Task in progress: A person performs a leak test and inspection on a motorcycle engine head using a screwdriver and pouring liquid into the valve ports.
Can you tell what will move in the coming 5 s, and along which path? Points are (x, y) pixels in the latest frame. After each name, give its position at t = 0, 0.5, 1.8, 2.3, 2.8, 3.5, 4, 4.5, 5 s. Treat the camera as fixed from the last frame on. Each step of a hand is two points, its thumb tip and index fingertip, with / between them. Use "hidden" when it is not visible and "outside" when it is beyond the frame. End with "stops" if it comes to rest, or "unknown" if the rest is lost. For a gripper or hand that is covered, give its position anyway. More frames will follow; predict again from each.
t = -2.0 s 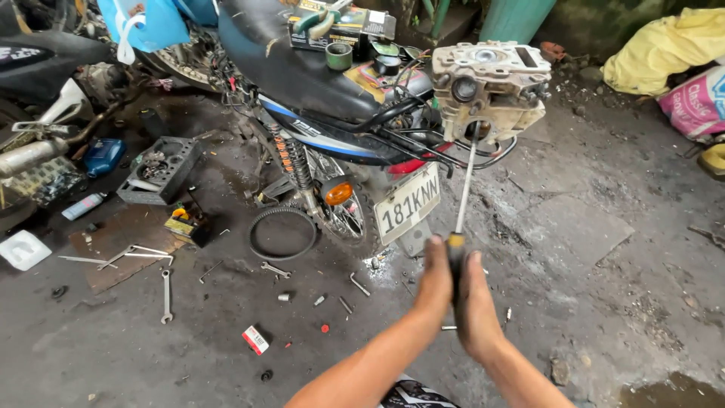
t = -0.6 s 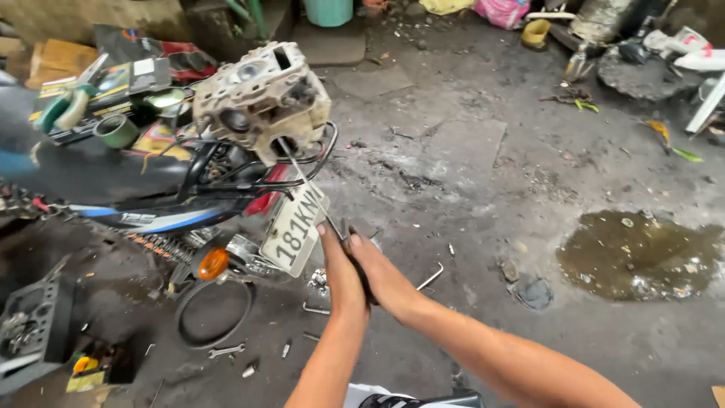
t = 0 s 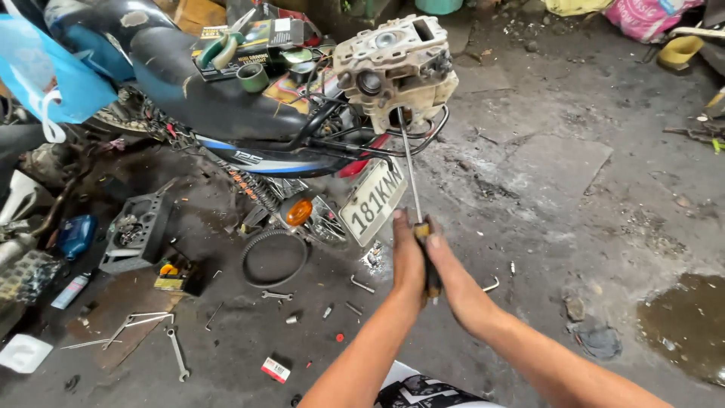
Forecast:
left hand: (393, 224)/(419, 229) (423, 239)/(440, 227) (415, 258)/(417, 243) (415, 258)/(412, 243) (437, 251)/(409, 244) (423, 258)/(426, 259) (413, 152)/(397, 151) (413, 92)/(340, 16) (414, 97)/(330, 12)
right hand: (417, 228)/(417, 216) (441, 244)/(430, 219) (445, 270)/(433, 234) (451, 275)/(438, 236) (455, 223)/(442, 201) (408, 189)/(397, 184) (400, 186)/(399, 184) (403, 186)/(409, 188) (402, 256)/(411, 240)

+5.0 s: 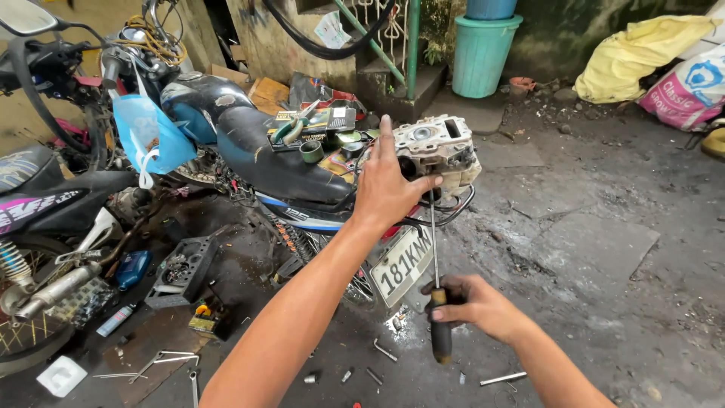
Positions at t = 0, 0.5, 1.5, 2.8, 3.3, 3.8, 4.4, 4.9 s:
left hand: (442, 177)/(380, 113) (437, 228)/(418, 230) (453, 236)/(451, 239) (450, 235)/(441, 242) (456, 233)/(438, 234) (448, 235)/(448, 237) (445, 237)/(443, 236) (453, 237)/(452, 234)
right hand: (426, 314)/(435, 299) (438, 312)/(444, 298) (444, 266)/(436, 266) (440, 273)/(431, 267) (441, 272)/(447, 274) (436, 268)/(432, 265) (438, 264)/(432, 262) (441, 262)/(437, 262)

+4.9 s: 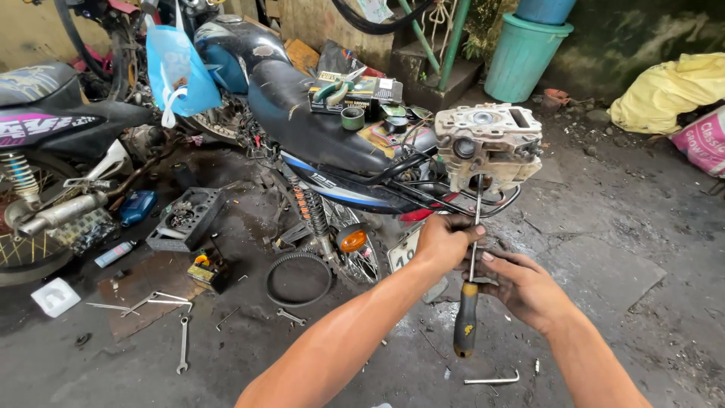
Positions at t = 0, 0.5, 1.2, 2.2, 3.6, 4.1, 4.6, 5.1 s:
long screwdriver with black and yellow handle: (471, 278) (468, 275) (463, 281) (452, 284) (526, 257) stops
metal engine cylinder head: (487, 145) (487, 145) (487, 145) (487, 145) (519, 146) (508, 156) stops
left hand: (496, 234)/(493, 230) (488, 230)/(478, 229) (484, 227)/(477, 227) (481, 231)/(470, 239) (498, 157)/(461, 137) (485, 194)/(453, 154) (483, 201)/(456, 158) (481, 198)/(462, 156)
right hand: (478, 257)/(472, 256) (486, 257)/(476, 256) (487, 265)/(481, 255) (482, 267)/(472, 255) (604, 150)/(574, 135) (569, 190)/(583, 147) (566, 195)/(581, 150) (564, 200)/(574, 157)

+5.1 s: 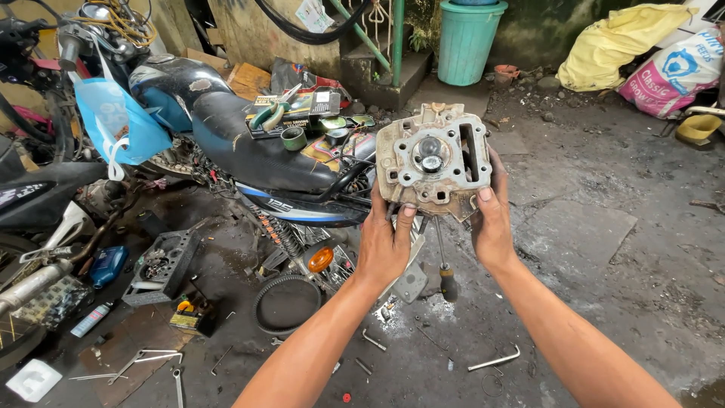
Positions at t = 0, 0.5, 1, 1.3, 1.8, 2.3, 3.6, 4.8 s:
left hand: (406, 206)/(383, 167) (408, 207)/(385, 171) (409, 207)/(387, 171) (410, 207)/(389, 172) (409, 208)/(391, 174) stops
right hand: (484, 192)/(489, 147) (484, 190)/(488, 147) (485, 191)/(488, 148) (485, 192)/(487, 149) (484, 190)/(488, 147) (483, 192)/(486, 148) (527, 143)/(488, 143) (528, 137)/(505, 123)

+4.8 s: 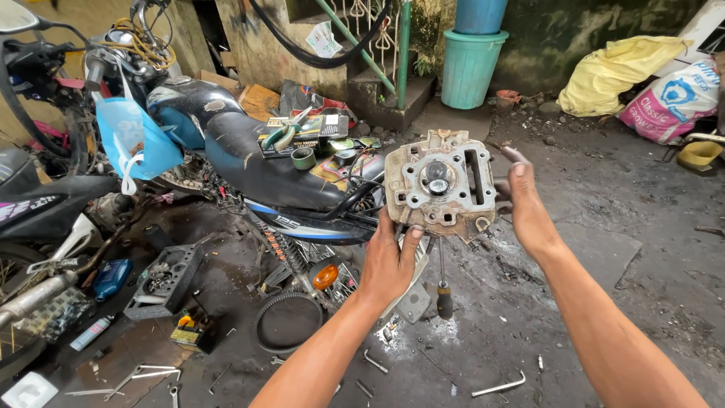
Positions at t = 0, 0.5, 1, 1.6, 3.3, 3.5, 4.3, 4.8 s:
metal engine cylinder head: (439, 185) (440, 183) (440, 183) (440, 184) (425, 170) stops
left hand: (419, 222)/(404, 194) (417, 223)/(403, 193) (419, 223)/(403, 194) (419, 225)/(402, 197) (352, 183)/(346, 177) (315, 135)/(299, 116) (446, 258)/(448, 260) (444, 263)/(453, 269)
right hand: (531, 159)/(509, 145) (539, 164)/(517, 142) (535, 166)/(510, 149) (493, 202)/(495, 154) (541, 95)/(534, 99) (520, 83)/(563, 78) (481, 267)/(471, 264) (458, 283)/(457, 267)

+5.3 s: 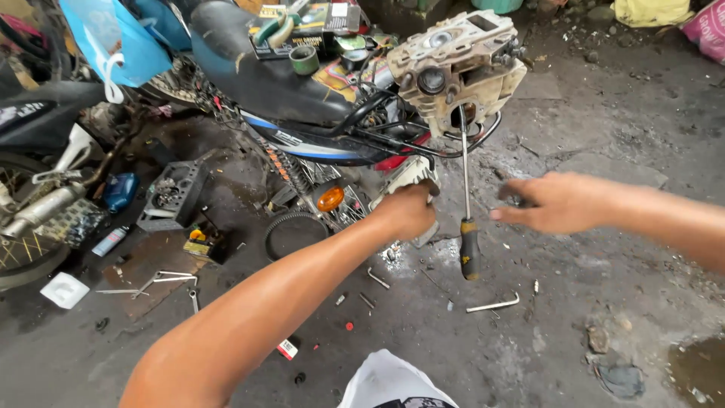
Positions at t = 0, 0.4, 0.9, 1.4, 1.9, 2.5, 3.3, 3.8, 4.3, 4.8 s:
long screwdriver with black and yellow handle: (468, 213) (470, 220) (461, 223) (470, 218) (466, 221) (490, 228) (465, 223) stops
left hand: (434, 195)/(439, 192) (458, 167)/(460, 175) (467, 179)/(465, 193) (470, 203)/(470, 215) (443, 212)/(466, 218) (467, 219)/(483, 224) (466, 229)/(480, 234) (446, 223)/(474, 243) (476, 242)/(494, 251) (456, 222)/(488, 230)
right hand: (497, 211)/(507, 194) (472, 189)/(474, 194) (475, 212)/(486, 186) (501, 211)/(500, 189) (485, 237)/(490, 198) (500, 239)/(490, 205) (504, 220)/(496, 203) (489, 250)/(478, 222) (533, 212)/(515, 209) (502, 256)/(493, 246)

